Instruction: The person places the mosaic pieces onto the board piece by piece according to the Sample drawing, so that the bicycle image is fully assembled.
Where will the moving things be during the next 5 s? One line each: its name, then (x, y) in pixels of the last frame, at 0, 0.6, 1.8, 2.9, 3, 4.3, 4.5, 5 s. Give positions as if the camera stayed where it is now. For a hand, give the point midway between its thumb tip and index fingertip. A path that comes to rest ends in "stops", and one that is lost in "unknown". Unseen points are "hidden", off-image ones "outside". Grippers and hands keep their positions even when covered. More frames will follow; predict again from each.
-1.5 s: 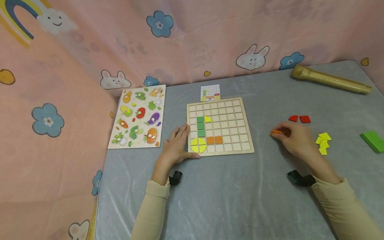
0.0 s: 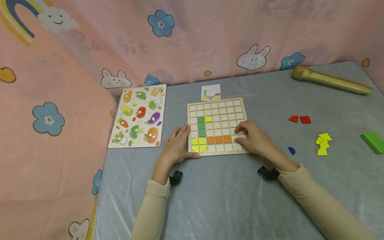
blue semicircle tile: (292, 151) (290, 149) (226, 146) (219, 146) stops
yellow quarter-circle tile: (324, 145) (324, 145) (324, 145) (324, 145) (324, 145) (314, 144) (289, 138) (245, 136)
right hand: (240, 137) (289, 146) (233, 147) (227, 144) (234, 142) (313, 143) (292, 139) (250, 135)

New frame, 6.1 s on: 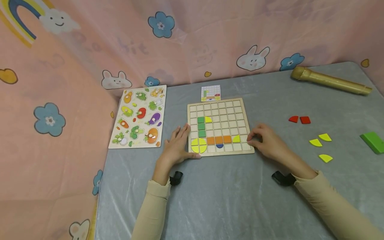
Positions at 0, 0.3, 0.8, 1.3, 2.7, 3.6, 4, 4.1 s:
yellow quarter-circle tile: (326, 158) (326, 158) (312, 152) (302, 148) (244, 138) stops
yellow quarter-circle tile: (316, 143) (316, 143) (316, 143) (316, 143) (316, 143) (317, 142) (294, 140) (279, 140)
right hand: (253, 142) (278, 147) (327, 152) (304, 148) (254, 136) (320, 141) (296, 141) (282, 140)

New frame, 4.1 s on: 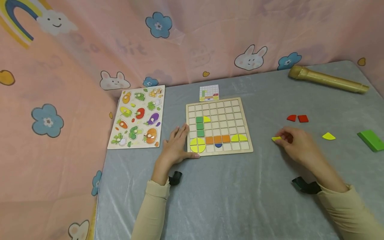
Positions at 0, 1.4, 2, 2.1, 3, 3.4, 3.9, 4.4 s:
yellow quarter-circle tile: (277, 139) (236, 145) stops
yellow quarter-circle tile: (329, 136) (329, 136) (324, 136) (323, 137) (263, 135) (245, 139) (243, 145) (244, 144)
right hand: (280, 139) (253, 133) (318, 130) (322, 133) (262, 135) (250, 139) (249, 143) (273, 123)

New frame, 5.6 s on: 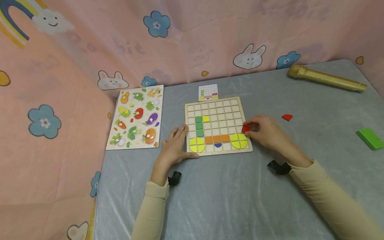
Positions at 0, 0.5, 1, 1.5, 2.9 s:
red quarter-circle tile: (287, 117) (287, 117) (287, 117) (287, 117) (233, 130)
right hand: (249, 129) (244, 125) (259, 120) (291, 115) (237, 128)

